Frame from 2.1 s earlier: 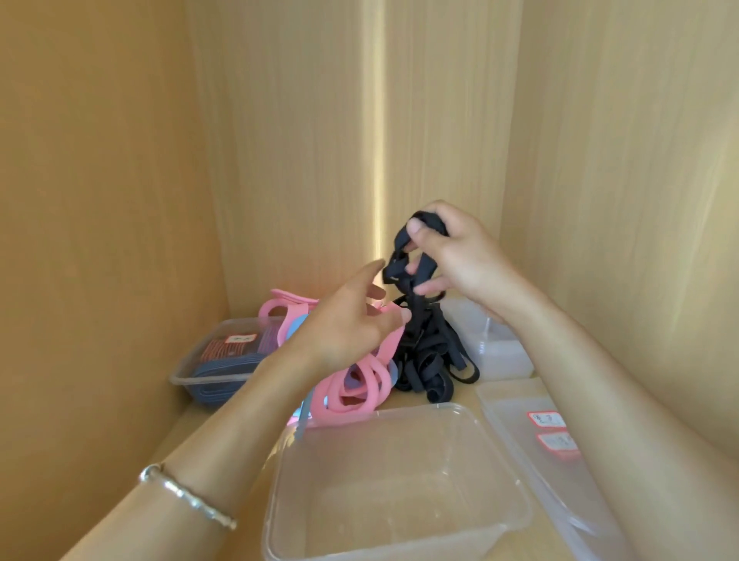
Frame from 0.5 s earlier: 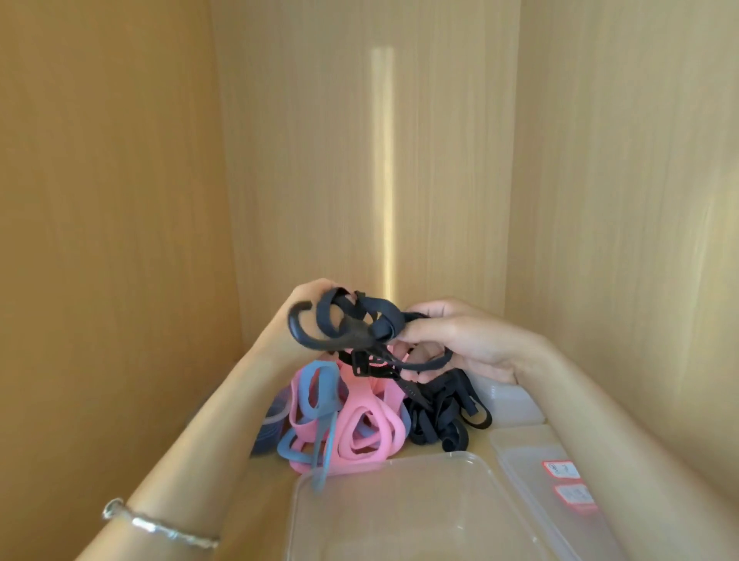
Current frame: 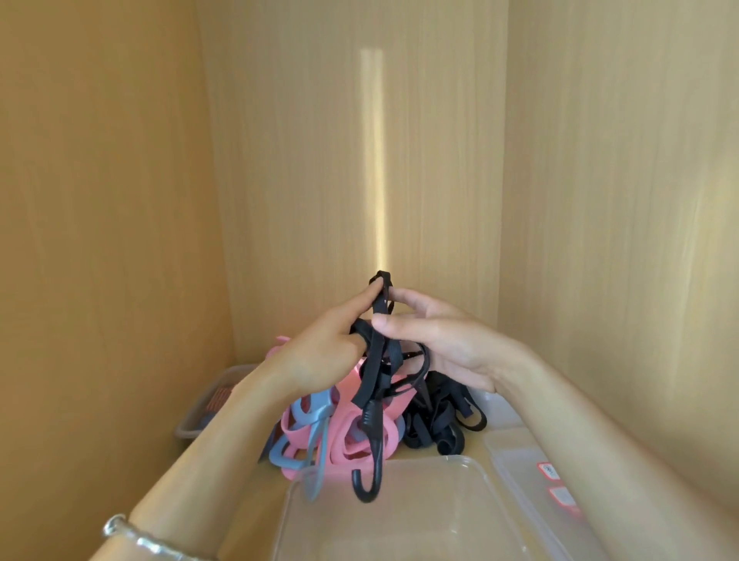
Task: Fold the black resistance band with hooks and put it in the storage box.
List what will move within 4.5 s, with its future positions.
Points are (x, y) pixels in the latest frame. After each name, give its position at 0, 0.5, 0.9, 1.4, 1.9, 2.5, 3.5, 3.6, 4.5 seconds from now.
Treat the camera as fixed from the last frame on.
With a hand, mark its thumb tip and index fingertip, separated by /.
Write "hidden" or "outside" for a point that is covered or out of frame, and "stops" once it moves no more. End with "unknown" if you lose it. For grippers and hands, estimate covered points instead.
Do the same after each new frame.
black resistance band with hooks: (379, 359) (390, 360) (431, 344) (387, 353) (368, 329) (398, 268) (379, 310) (384, 312) (447, 287)
left hand: (364, 333)/(385, 275) (350, 358)/(381, 268) (452, 396)/(441, 311) (387, 275)/(402, 311) (376, 318)/(364, 329) (441, 336)/(418, 308) (374, 250)/(407, 238) (387, 255)/(418, 243) (400, 382)/(391, 368)
right hand: (367, 328)/(373, 288) (375, 319)/(373, 325) (413, 316)/(410, 319) (402, 279)/(395, 291) (386, 269)/(382, 271) (447, 179)/(418, 189) (359, 345)/(368, 346) (363, 351)/(370, 353) (447, 252)/(444, 280)

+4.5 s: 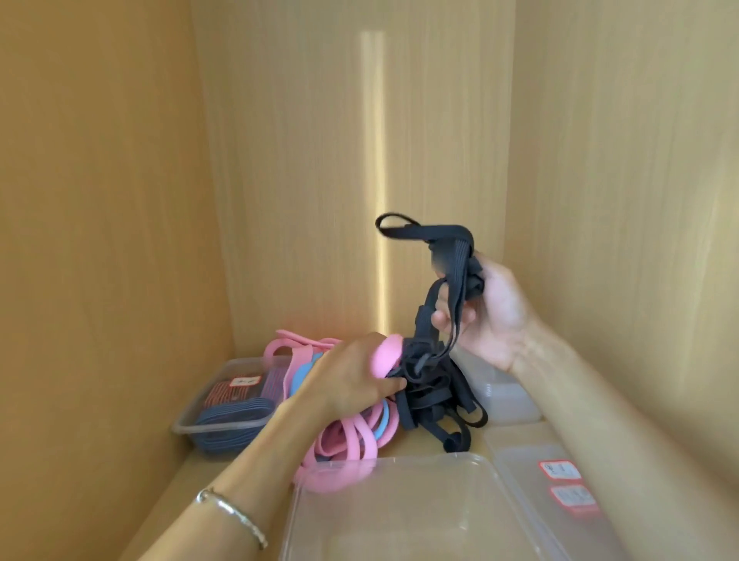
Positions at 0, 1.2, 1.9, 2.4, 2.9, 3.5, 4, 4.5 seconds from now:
black resistance band with hooks: (448, 283) (405, 294) (366, 280) (350, 310) (340, 347) (312, 382) (327, 385) (360, 348)
left hand: (400, 378)/(391, 364) (399, 306)/(420, 315) (228, 311)/(254, 298) (281, 375)/(277, 400) (406, 257)/(407, 256) (380, 276)/(378, 296) (400, 303)/(400, 316) (398, 314)/(365, 329)
right hand: (449, 246)/(445, 276) (413, 261)/(378, 287) (458, 234)/(446, 240) (442, 225)/(445, 208) (385, 245)/(375, 257) (394, 270)/(404, 247) (434, 244)/(434, 237) (378, 350)/(383, 356)

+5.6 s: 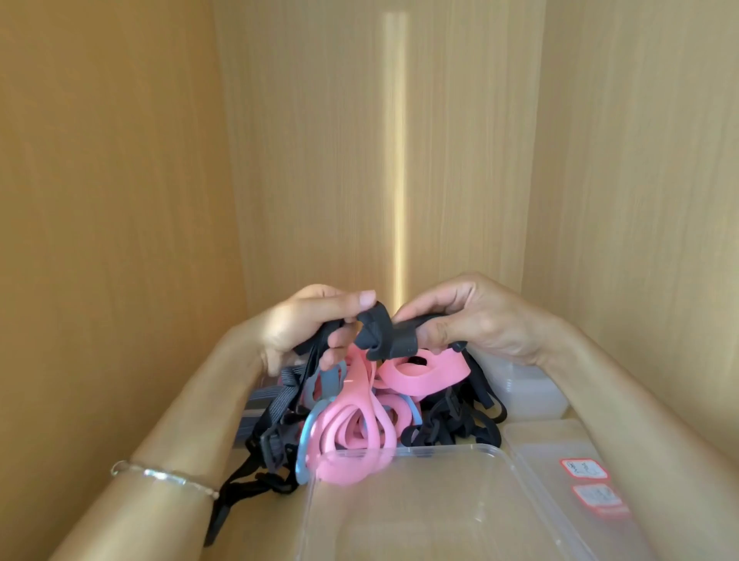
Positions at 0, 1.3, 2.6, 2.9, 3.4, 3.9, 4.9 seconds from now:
black resistance band with hooks: (372, 333) (404, 221) (398, 314) (398, 364) (397, 256) (412, 234) (426, 286)
left hand: (393, 303)/(349, 335) (416, 256)/(410, 267) (383, 282)/(397, 274) (392, 325)/(407, 329) (389, 257)/(416, 267) (412, 248)/(433, 225) (430, 278)/(437, 270)
right hand: (403, 364)/(384, 334) (417, 232)/(427, 222) (418, 307)/(415, 311) (415, 366)/(409, 354) (417, 262)/(428, 245) (424, 221)/(454, 209) (474, 242)/(477, 246)

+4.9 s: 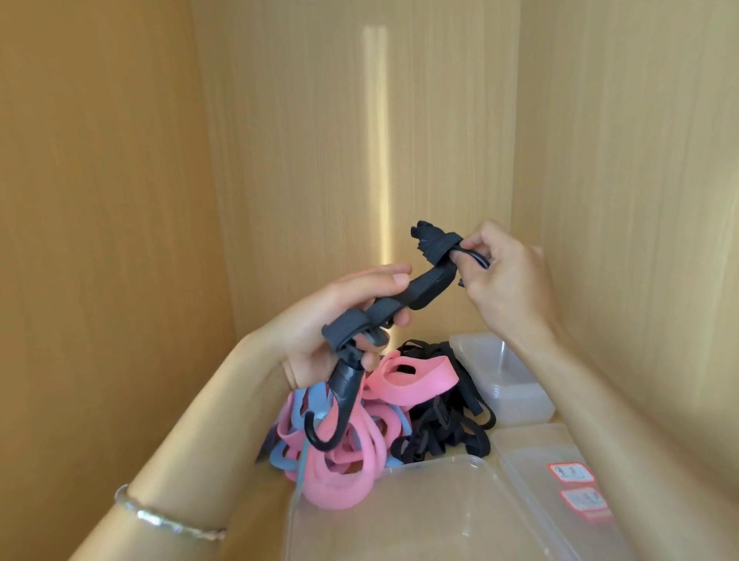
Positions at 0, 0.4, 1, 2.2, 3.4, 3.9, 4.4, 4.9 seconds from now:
black resistance band with hooks: (410, 295) (414, 320) (417, 302) (368, 346) (437, 277) (395, 291) (375, 342) (394, 345)
left hand: (412, 288)/(420, 279) (383, 299)/(385, 351) (368, 327)/(376, 369) (331, 268)/(314, 303) (405, 349)/(405, 359) (361, 256)/(377, 275) (367, 303)/(345, 321) (394, 301)/(382, 322)
right hand: (457, 250)/(460, 254) (472, 261)/(476, 266) (495, 248)/(506, 251) (399, 372)/(403, 359) (463, 256)/(476, 248) (429, 301)/(431, 302) (404, 354)/(406, 351) (420, 357)/(402, 357)

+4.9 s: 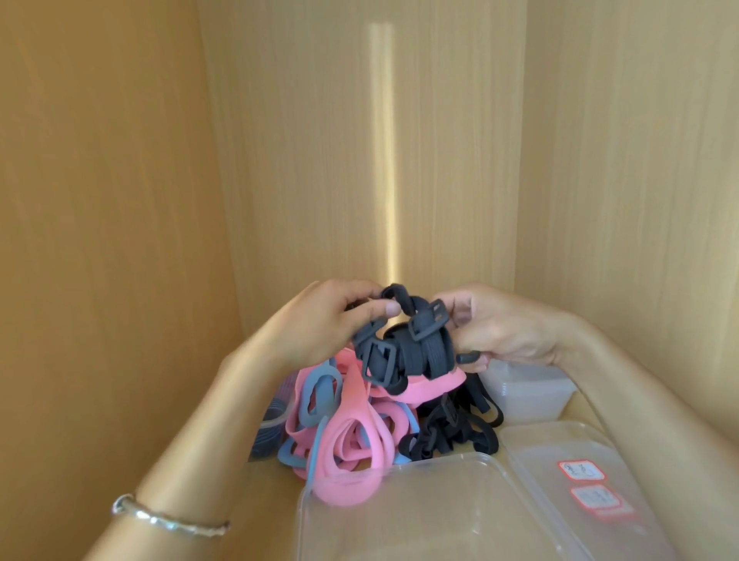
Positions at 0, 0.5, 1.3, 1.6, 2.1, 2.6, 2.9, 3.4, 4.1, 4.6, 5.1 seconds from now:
black resistance band with hooks: (404, 341) (415, 250) (388, 289) (397, 305) (399, 373) (393, 492) (397, 534) (395, 525) (409, 496) (389, 513) (402, 516)
left hand: (404, 298)/(392, 319) (383, 281)/(406, 280) (386, 283)/(412, 289) (402, 300)/(395, 291) (396, 356)/(417, 367) (416, 485)/(380, 435) outside/(391, 488) (409, 554)/(394, 456) (401, 513)/(389, 434) (430, 534)/(407, 445) (467, 404)/(475, 399)
right hand: (431, 353)/(413, 353) (428, 265)/(421, 259) (409, 297)/(398, 308) (419, 352)/(426, 277) (395, 416)/(381, 350) (433, 511)/(380, 464) (422, 550)/(376, 503) (419, 513)/(387, 487) (418, 460)/(406, 470) (473, 387)/(470, 399) (461, 411)/(456, 406)

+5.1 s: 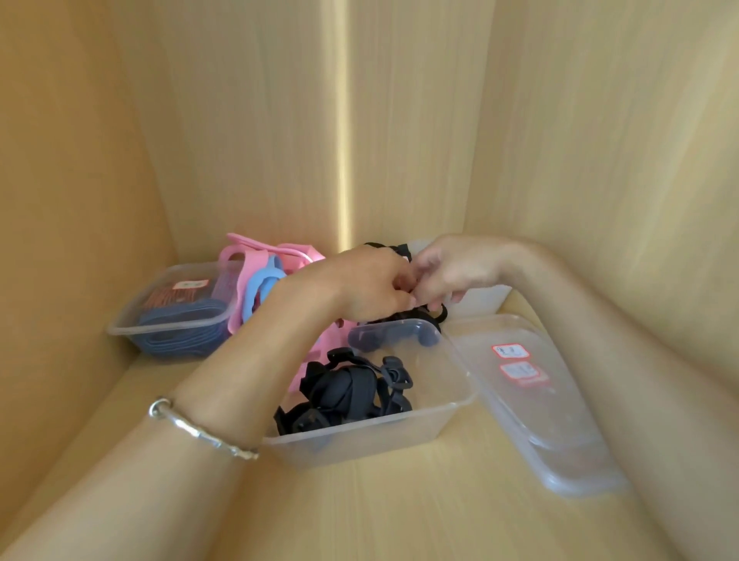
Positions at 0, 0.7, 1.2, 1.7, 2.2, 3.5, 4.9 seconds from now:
black resistance band with hooks: (402, 307) (420, 280) (419, 220) (398, 173) (366, 154) (411, 88) (346, 101)
pink and blue rubber bands: (289, 283) (314, 302) (319, 303) (327, 306) stops
left hand: (414, 296)/(422, 293) (375, 231)/(378, 228) (397, 260)/(385, 216) (335, 165)/(347, 176) (283, 118)/(299, 146) (337, 169)/(357, 177) (365, 109)/(388, 128)
right hand: (407, 305)/(403, 301) (373, 267)/(374, 257) (416, 150)/(412, 146) (408, 131)/(408, 125) (362, 170)/(340, 204) (431, 69)/(428, 67) (334, 246)/(383, 148)

